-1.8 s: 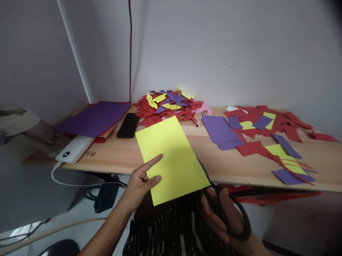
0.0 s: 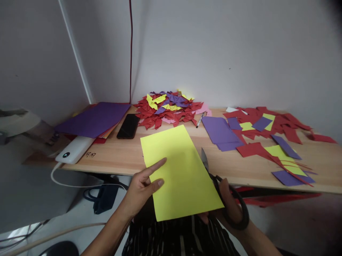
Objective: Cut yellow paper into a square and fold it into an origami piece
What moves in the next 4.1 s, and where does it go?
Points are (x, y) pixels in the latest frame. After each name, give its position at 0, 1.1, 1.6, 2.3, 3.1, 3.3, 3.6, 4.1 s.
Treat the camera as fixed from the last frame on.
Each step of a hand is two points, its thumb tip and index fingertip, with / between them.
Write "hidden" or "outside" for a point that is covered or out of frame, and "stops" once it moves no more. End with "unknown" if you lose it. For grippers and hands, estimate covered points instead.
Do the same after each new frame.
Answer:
yellow paper sheet: (180, 173) (182, 178) (182, 178) (184, 183) (183, 185) stops
large black scissors: (220, 185) (219, 183) (218, 184) (218, 180) (215, 176) (215, 176) (215, 177) (214, 172)
left hand: (163, 179)/(161, 161) (164, 186)/(164, 167) (164, 186)/(165, 167) (166, 191)/(167, 171) (166, 192)/(168, 173) stops
right hand: (221, 178)/(203, 211) (216, 176)/(195, 177) (214, 177)/(195, 176) (218, 171)/(194, 170) (213, 168)/(191, 173) unknown

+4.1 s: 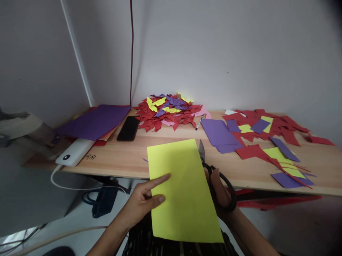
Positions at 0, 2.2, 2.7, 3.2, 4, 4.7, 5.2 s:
yellow paper sheet: (182, 190) (172, 170) (179, 149) (179, 140) (181, 145) (184, 142) (184, 148)
large black scissors: (213, 174) hidden hidden (259, 159) stops
left hand: (166, 197)/(168, 177) (158, 178)/(159, 161) (168, 159)/(169, 143) (171, 149)/(174, 134) (168, 140)/(165, 138) (166, 139)/(165, 138) (164, 139)/(164, 137)

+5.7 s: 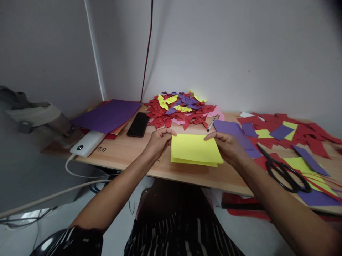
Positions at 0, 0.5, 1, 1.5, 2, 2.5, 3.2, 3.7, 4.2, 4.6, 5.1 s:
yellow paper sheet: (195, 149) (194, 150) (195, 150) (192, 151) (200, 160) (199, 156) (202, 143) (197, 142) (192, 140) (190, 140) (180, 154)
left hand: (174, 137)/(175, 136) (172, 139)/(176, 137) (179, 141)/(174, 137) (177, 140)/(174, 133) (189, 142)/(188, 132) (189, 144)/(190, 133) (204, 149)/(196, 128) (199, 148)/(198, 134) (191, 143)/(187, 130) (190, 144)/(184, 130) (175, 156)/(182, 143)
right hand: (208, 138)/(207, 139) (208, 138)/(205, 141) (207, 140)/(204, 143) (212, 136)/(210, 137) (195, 139)/(205, 146) (198, 135)/(202, 142) (209, 126)/(209, 134) (206, 126)/(205, 135) (201, 130)/(206, 142) (200, 132)/(203, 145) (191, 165)/(184, 153)

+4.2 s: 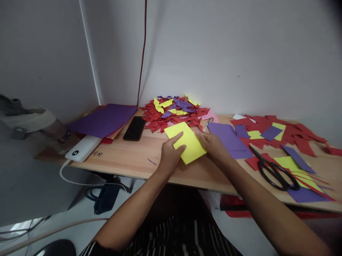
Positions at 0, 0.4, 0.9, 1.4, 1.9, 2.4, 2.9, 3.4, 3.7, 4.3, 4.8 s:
yellow paper sheet: (187, 142) (185, 142) (176, 156) (175, 158) (175, 158) (175, 158) (175, 158) (175, 157) (175, 157) (175, 155) (174, 160)
left hand: (186, 145)/(182, 132) (185, 147)/(180, 133) (171, 159)/(178, 146) (180, 156)/(187, 149) (182, 155)/(188, 148) (188, 154)/(186, 141) (187, 142)/(183, 132) (184, 158)/(184, 148) (189, 153)/(185, 140) (187, 151)/(187, 139) (186, 159)/(186, 143)
right hand: (195, 133)/(200, 144) (194, 135)/(198, 147) (186, 167)/(180, 156) (185, 166)/(179, 157) (187, 170)/(182, 159) (188, 178)/(184, 166) (188, 179)/(185, 167) (186, 179)/(185, 166) (186, 180)/(184, 166) (185, 185)/(185, 168) (191, 187)/(184, 173)

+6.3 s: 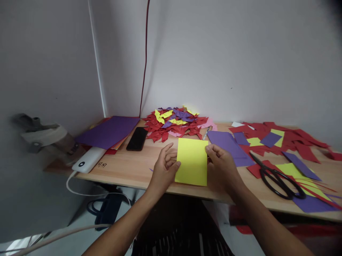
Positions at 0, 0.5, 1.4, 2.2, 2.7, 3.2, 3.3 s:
yellow paper sheet: (192, 161) (196, 161) (201, 158) (202, 159) (202, 159) (201, 164) (201, 164)
left hand: (181, 161)/(173, 145) (183, 169)/(182, 153) (185, 176)/(193, 171) (187, 177)/(194, 171) (188, 176)/(193, 169) (183, 172)/(194, 167) (184, 171)/(194, 166)
right hand: (205, 147)/(205, 154) (213, 150)/(214, 159) (217, 152)/(214, 160) (217, 153)/(213, 158) stops

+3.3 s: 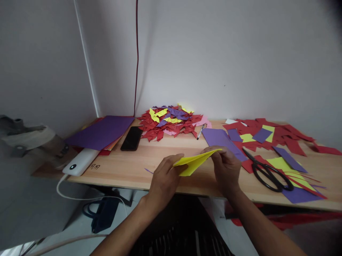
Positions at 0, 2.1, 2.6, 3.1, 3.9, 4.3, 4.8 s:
yellow paper sheet: (196, 162) (167, 149) stops
large black scissors: (264, 169) (276, 172) (225, 187) (206, 185) (204, 179) (202, 179) (201, 181)
left hand: (179, 170)/(189, 164) (163, 153)/(165, 150) (164, 153)/(166, 150) (165, 154)/(167, 149) (168, 155)/(163, 144) (169, 157)/(149, 138) (169, 160)/(165, 146)
right hand: (211, 151)/(207, 155) (272, 178)/(273, 176) (248, 182)/(208, 201) (221, 178)/(193, 204) (219, 171)/(192, 197) (217, 168)/(192, 195) (217, 172)/(191, 197)

